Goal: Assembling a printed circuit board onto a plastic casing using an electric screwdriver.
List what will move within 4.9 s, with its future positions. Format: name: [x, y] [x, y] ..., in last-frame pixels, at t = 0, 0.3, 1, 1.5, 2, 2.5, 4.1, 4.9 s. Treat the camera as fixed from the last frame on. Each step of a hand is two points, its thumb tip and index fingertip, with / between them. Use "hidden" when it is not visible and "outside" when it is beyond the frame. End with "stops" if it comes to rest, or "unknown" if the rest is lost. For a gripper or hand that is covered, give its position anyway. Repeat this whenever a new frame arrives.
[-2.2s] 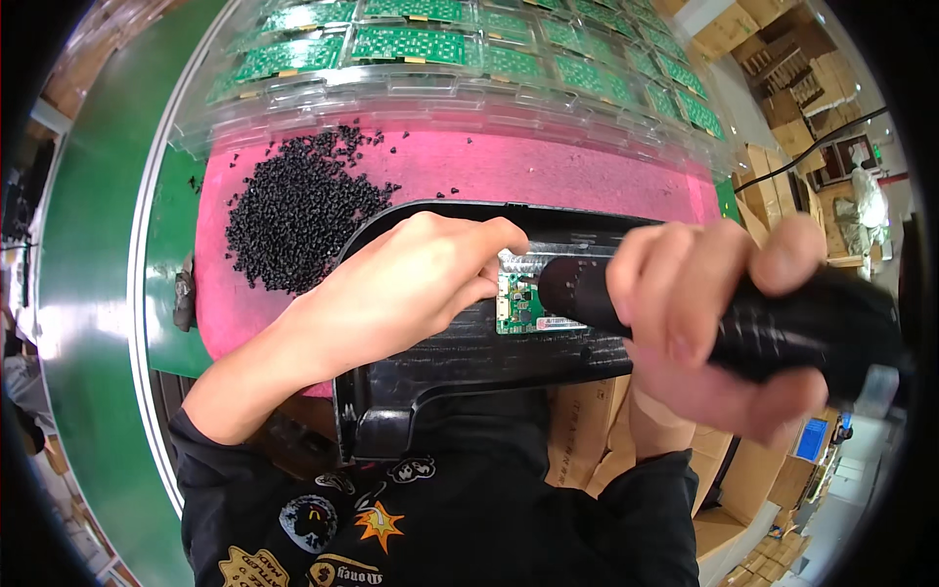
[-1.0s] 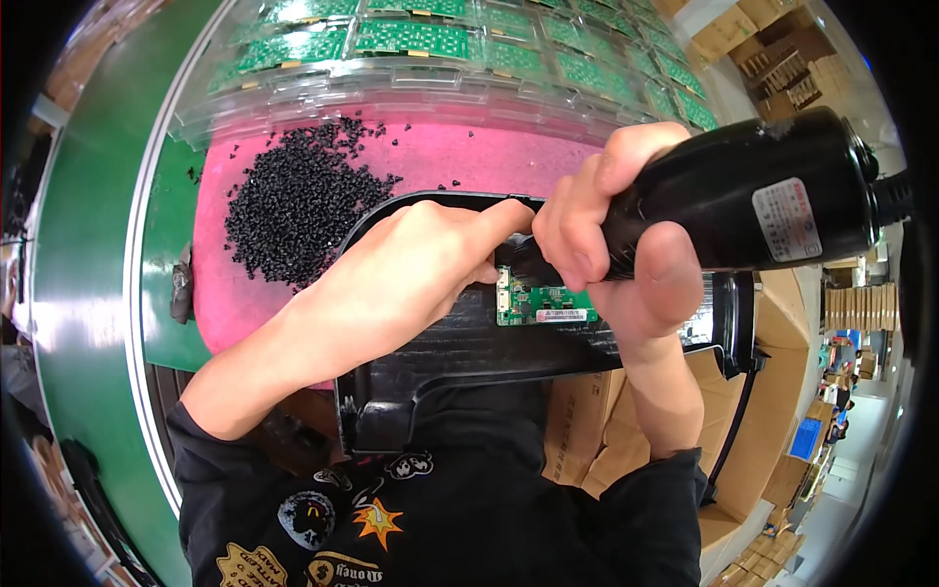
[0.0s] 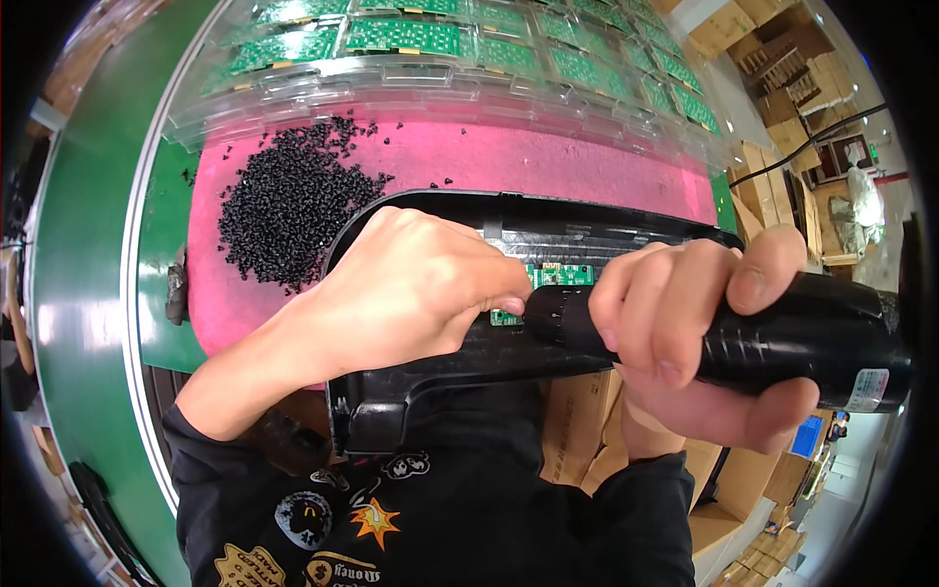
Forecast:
black electric screwdriver: [719, 330] [716, 314] [707, 296] [721, 338] [749, 314] [756, 280] [664, 179] [664, 179]
black plastic casing: [506, 335] [506, 335] [506, 335] [506, 335] [538, 323] [563, 300] hidden [42, 347]
black plastic casing: hidden hidden hidden hidden hidden hidden [698, 380] [700, 294]
left hand: [487, 299]/[500, 286] [486, 252]/[486, 251] [502, 273]/[494, 251] [504, 311]/[507, 286] [472, 325]/[512, 267] [481, 274]/[509, 211] [66, 303]/[69, 271] [397, 229]/[359, 154]
right hand: [804, 445]/[761, 279] [786, 402]/[697, 258] [666, 393]/[599, 250] [829, 442]/[801, 306] [810, 344]/[748, 260] [775, 310]/[715, 242] [702, 409]/[714, 400] [815, 373]/[819, 358]

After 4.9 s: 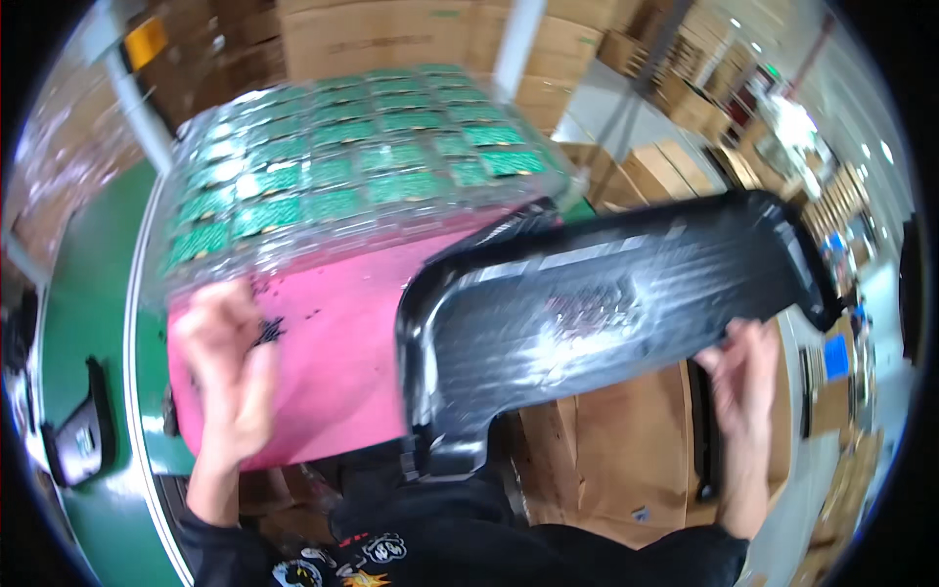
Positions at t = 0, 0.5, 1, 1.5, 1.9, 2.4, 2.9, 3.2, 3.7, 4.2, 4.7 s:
black electric screwdriver: [506, 227] [506, 227] [506, 227] [506, 227] [506, 227] [506, 227] [506, 227] [506, 227] [506, 227] [510, 235] [470, 197]
black plastic casing: [602, 311] [441, 368] [424, 365] [415, 369] [394, 375] stops
green circuit board: hidden [492, 162] [511, 161] [456, 160] [313, 326] [363, 334] [376, 359] [374, 357] [350, 358] stops
left hand: [259, 353]/[225, 318] [326, 344]/[320, 328] [300, 340]/[300, 322] [295, 324]/[290, 306] [313, 357]/[318, 321] [338, 379]/[328, 329] [345, 400]/[343, 355] [346, 400]/[342, 355] [343, 387]/[334, 342] [250, 338]/[249, 321] [247, 312]/[247, 301]
right hand: [739, 317]/[740, 299] [542, 288]/[538, 275] [524, 150]/[521, 137] [503, 149]/[488, 142] [377, 310]/[349, 293] [435, 358]/[422, 289] [442, 380]/[423, 327] [443, 378]/[422, 325] [452, 359]/[441, 290] [538, 202]/[540, 187] [494, 135]/[447, 139]

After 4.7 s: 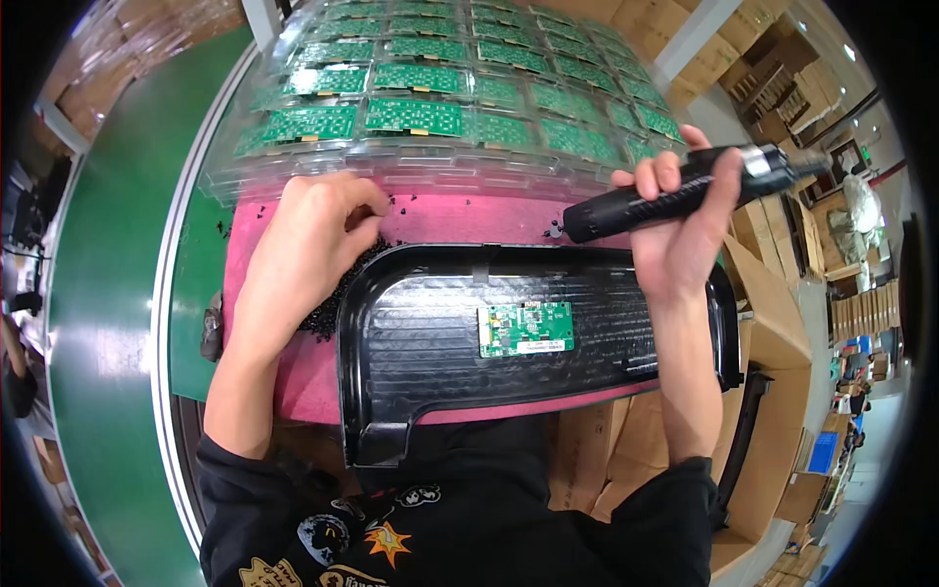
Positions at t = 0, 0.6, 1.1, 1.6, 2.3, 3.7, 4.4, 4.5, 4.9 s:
black electric screwdriver: [678, 194] [686, 306] [684, 322] [711, 274] [705, 279] [670, 309] [637, 238] [635, 232] [680, 276]
left hand: [369, 223]/[373, 210] [479, 313]/[476, 292] [470, 302]/[481, 260] [479, 319]/[491, 295] [463, 331]/[487, 316] [482, 342]/[495, 313] [487, 325]/[487, 287] [483, 323]/[479, 293] [451, 280]/[446, 279]
right hand: [733, 156]/[677, 129] [836, 350]/[777, 228] [816, 429]/[780, 281] [788, 287]/[696, 212] [776, 302]/[675, 215] [808, 346]/[734, 250] [693, 213]/[671, 177] [674, 210]/[659, 169] [739, 258]/[661, 180]

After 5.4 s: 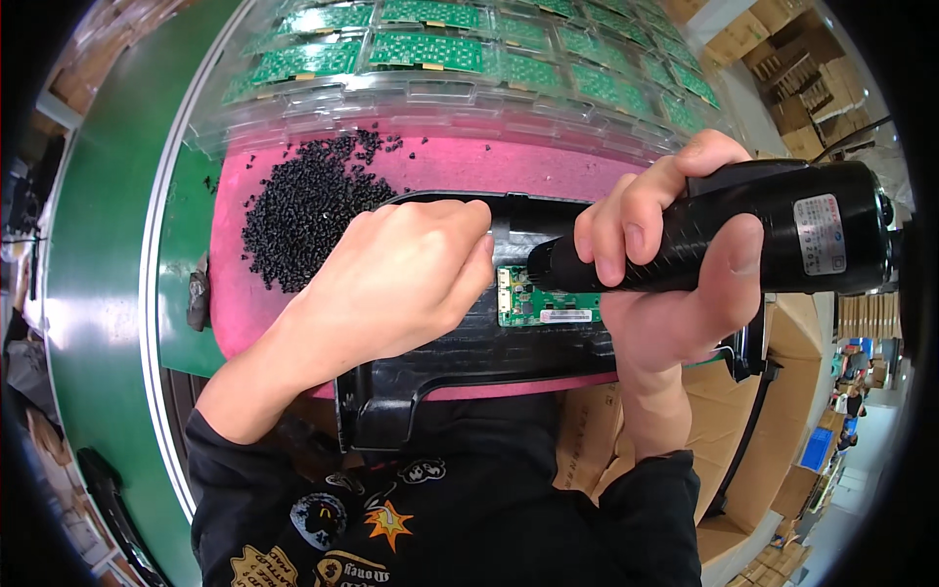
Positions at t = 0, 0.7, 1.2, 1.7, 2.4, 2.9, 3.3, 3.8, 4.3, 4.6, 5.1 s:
black electric screwdriver: [719, 235] [710, 245] [706, 242] [694, 239] [721, 303] [727, 342] [703, 330] [678, 306] [716, 321] [723, 342] [720, 353]
left hand: [481, 242]/[454, 248] [482, 250]/[470, 244] [474, 257]/[451, 260] [471, 249]/[475, 233] [485, 278]/[492, 260] [502, 296]/[513, 266] [459, 290]/[469, 257] [452, 268]/[455, 255] [467, 267]/[458, 250] [521, 332]/[508, 294] [517, 326]/[510, 292]
right hand: [770, 236]/[669, 141] [777, 254]/[668, 137] [754, 252]/[647, 137] [706, 244]/[635, 138] [846, 375]/[786, 214] [829, 459]/[814, 295] [747, 375]/[669, 243] [725, 339]/[638, 239] [825, 355]/[768, 260] [853, 398]/[819, 303] [840, 432]/[808, 315]

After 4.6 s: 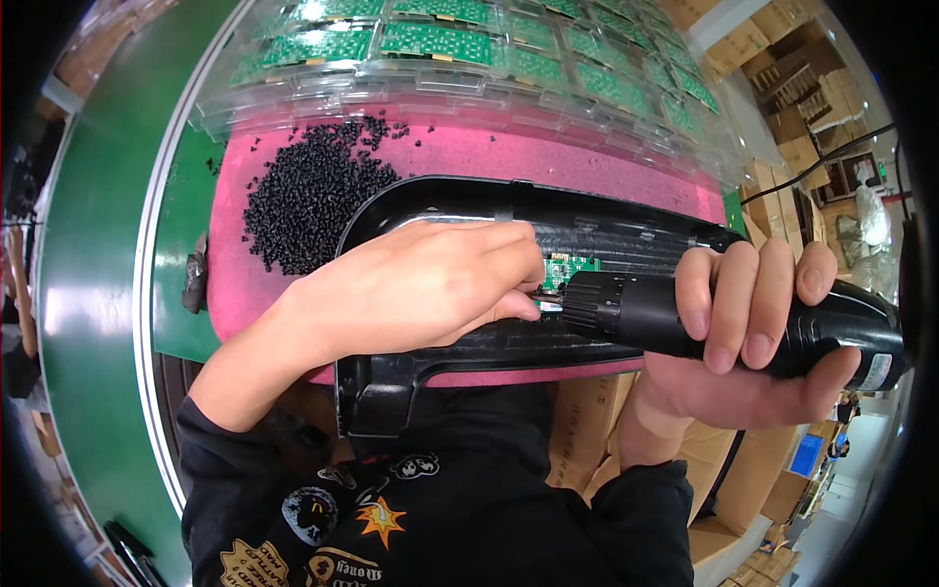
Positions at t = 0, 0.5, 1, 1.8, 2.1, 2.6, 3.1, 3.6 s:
black electric screwdriver: [726, 320] [724, 328] [720, 310] [707, 282] [718, 331] [761, 329] [760, 285] [717, 239]
left hand: [525, 317]/[512, 279] [521, 311]/[515, 276] [501, 229]/[472, 231] [486, 265]/[477, 253] [489, 294]/[495, 271] [520, 307]/[534, 252] [470, 211]/[435, 151] [442, 222]/[469, 181]
right hand: [852, 372]/[815, 281] [843, 401]/[806, 289] [783, 348]/[696, 238] [653, 366]/[601, 227] [786, 443]/[735, 259] [819, 388]/[781, 272] [777, 291]/[716, 228] [761, 187]/[739, 184]

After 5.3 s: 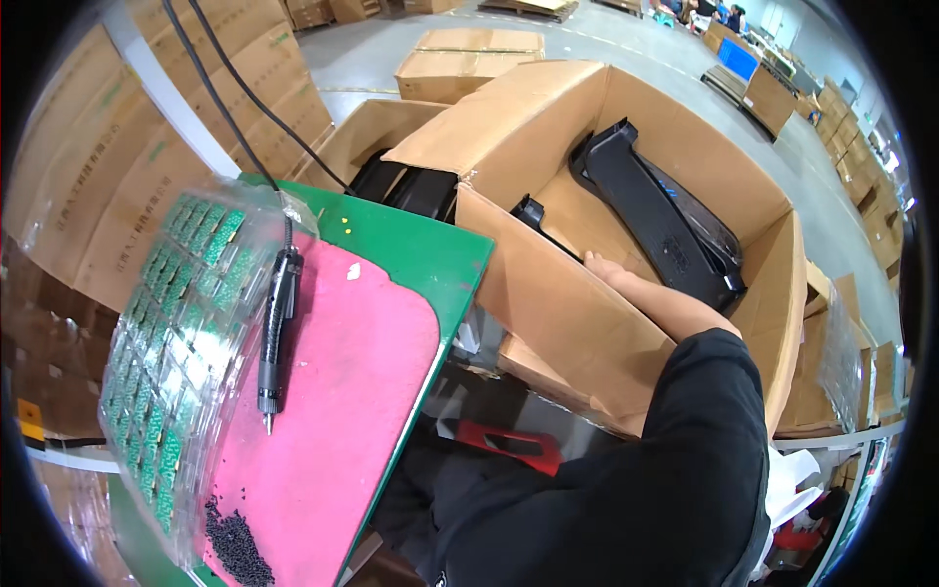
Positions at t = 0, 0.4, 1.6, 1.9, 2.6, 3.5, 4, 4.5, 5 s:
black electric screwdriver: [279, 330] [279, 330] [279, 330] [279, 330] [279, 330] [279, 330] [279, 330] [279, 330] [313, 300]
black plastic casing: [565, 247] [619, 228] [339, 460] [341, 454] [346, 463] stops
green circuit board: hidden hidden [172, 459] [172, 459] [213, 510] [313, 488] [313, 483] stops
right hand: [585, 272]/[593, 265] [636, 211]/[637, 211] [218, 443]/[175, 427] [173, 443]/[154, 430] [204, 485]/[180, 494] [360, 462]/[312, 438] [361, 459]/[307, 437] [357, 455]/[308, 425] [299, 248]/[298, 233]

